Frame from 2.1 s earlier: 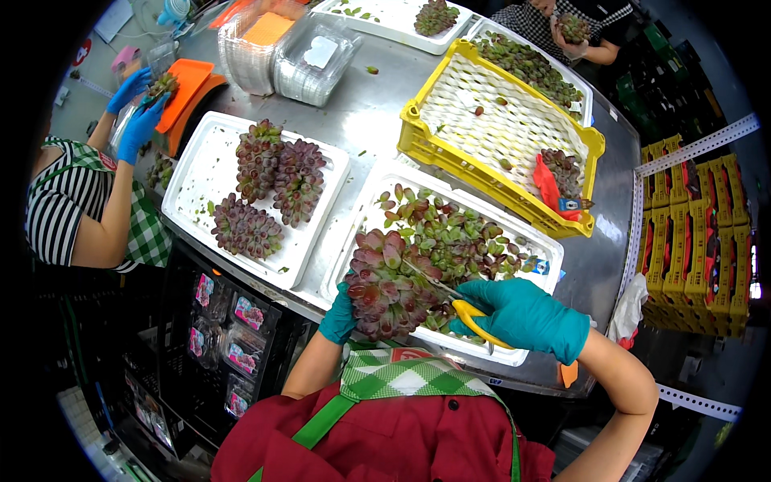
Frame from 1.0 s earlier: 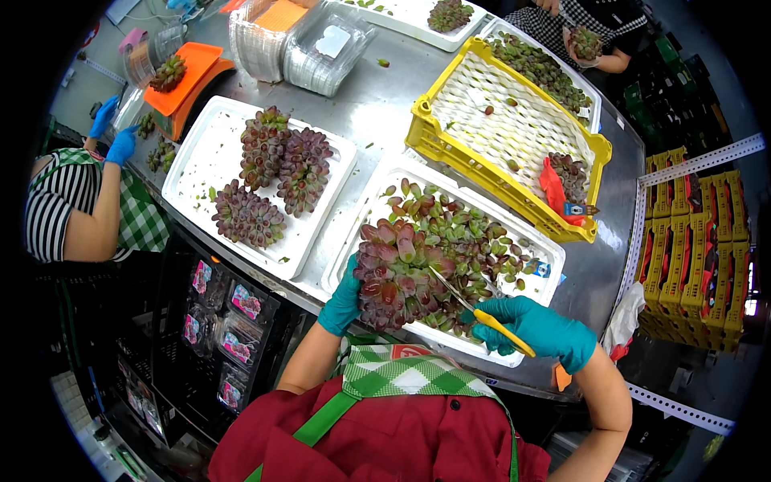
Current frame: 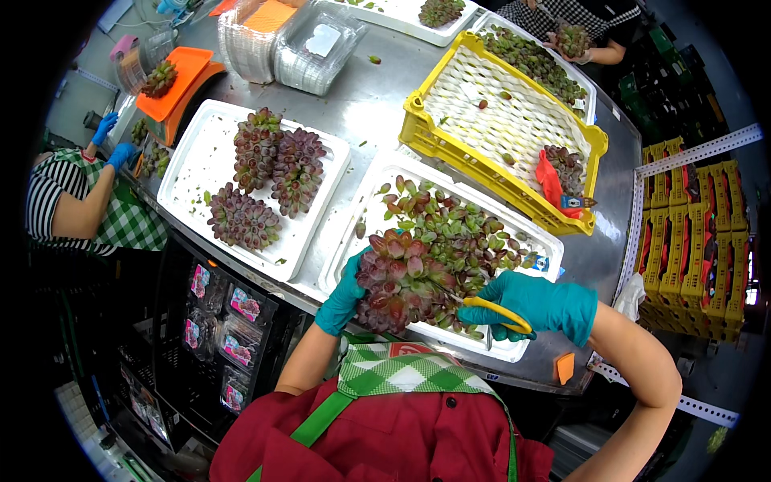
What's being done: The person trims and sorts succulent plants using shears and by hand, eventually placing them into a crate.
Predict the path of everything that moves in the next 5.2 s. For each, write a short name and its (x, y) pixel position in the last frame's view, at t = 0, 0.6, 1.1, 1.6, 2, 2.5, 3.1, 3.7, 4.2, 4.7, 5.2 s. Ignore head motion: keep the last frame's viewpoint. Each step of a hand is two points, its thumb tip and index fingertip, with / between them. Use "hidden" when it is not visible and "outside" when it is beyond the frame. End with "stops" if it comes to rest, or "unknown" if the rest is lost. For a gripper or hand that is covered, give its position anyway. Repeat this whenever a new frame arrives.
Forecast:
large purple-green succulent cluster: (404, 282) (405, 270) (422, 258) (458, 245) (410, 262) (409, 268) (415, 274) (419, 272) (421, 279) (427, 279) (429, 273)
scissors with yellow and teal handles: (475, 306) (499, 314) (472, 283) (505, 288) (500, 286) (459, 301) (463, 308) stops
red-handled metal pruning shears: hidden hidden (515, 303) (515, 303) (515, 303) (515, 303) (512, 297) (508, 291) (504, 280) (499, 285) (495, 282)
left hand: (380, 269)/(389, 248) (355, 259)/(385, 252) (368, 241)/(421, 230) (416, 221)/(440, 205) (367, 244)/(410, 233) (387, 255)/(421, 248) (396, 238)/(429, 233) (409, 219)/(432, 220) (420, 241)/(439, 235) (418, 260)/(439, 241) (420, 253)/(438, 235)
right hand: (459, 318)/(491, 334) (493, 319)/(497, 311) (464, 274)/(459, 254) (480, 288)/(506, 245) (487, 288)/(507, 266) (451, 303)/(469, 276) (504, 318)/(528, 292) (526, 317)/(527, 275) (527, 301)/(515, 262) (513, 308)/(505, 283) (510, 298)/(505, 279)

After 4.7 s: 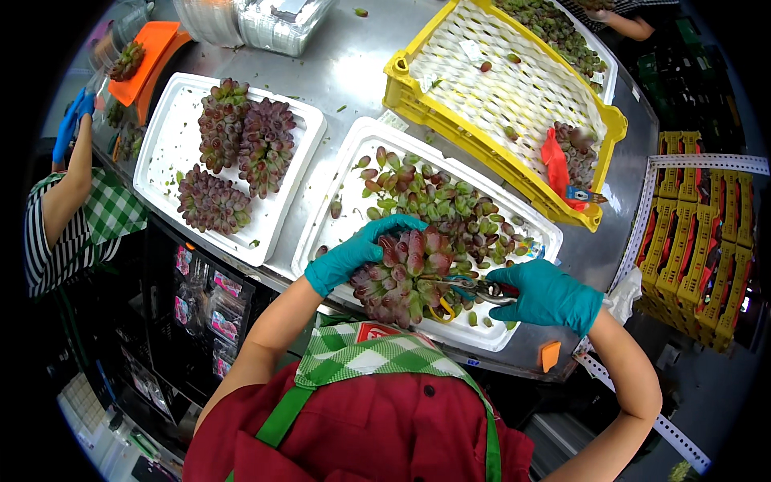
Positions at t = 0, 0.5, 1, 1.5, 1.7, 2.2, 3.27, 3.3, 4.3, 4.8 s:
large purple-green succulent cluster: (404, 276) (405, 270) (401, 265) (393, 255) (395, 264) (399, 271) (392, 262) (392, 262) (377, 259) (379, 265)
red-handled metal pruning shears: (483, 289) (480, 282) (483, 282) (489, 272) (482, 282) (478, 286) (483, 266) (483, 266) (506, 248) (462, 287)
left hand: (392, 259)/(421, 229) (393, 253)/(421, 222) (401, 227)/(416, 219) (373, 223)/(398, 220) (376, 223)/(404, 219) (399, 238)/(417, 224) (366, 223)/(396, 223) stops
right hand: (495, 318)/(491, 284) (495, 302)/(492, 278) (502, 295)/(495, 270) (491, 285)/(496, 258) (482, 305)/(490, 276) (481, 316)/(483, 290) (496, 286)/(496, 255) (498, 284)/(496, 252) (510, 272)/(525, 234) (458, 313)/(473, 289)

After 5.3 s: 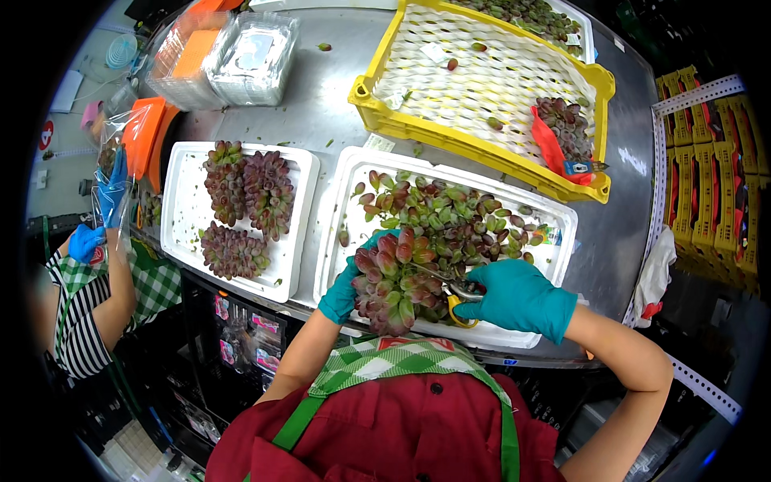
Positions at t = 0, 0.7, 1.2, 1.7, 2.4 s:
large purple-green succulent cluster: (396, 280) (394, 278) (402, 281) (391, 281) (368, 261)
red-handled metal pruning shears: (461, 287) (469, 290) (468, 289) (471, 274) (520, 229)
left hand: (380, 249)/(399, 238) (369, 243)/(415, 234) (390, 245)/(406, 236) (375, 244)/(412, 243) (356, 228)/(389, 214)
right hand: (459, 311)/(478, 290) (468, 312)/(485, 290) (463, 311)/(484, 293) (468, 295)/(485, 273) (449, 270)/(465, 230)

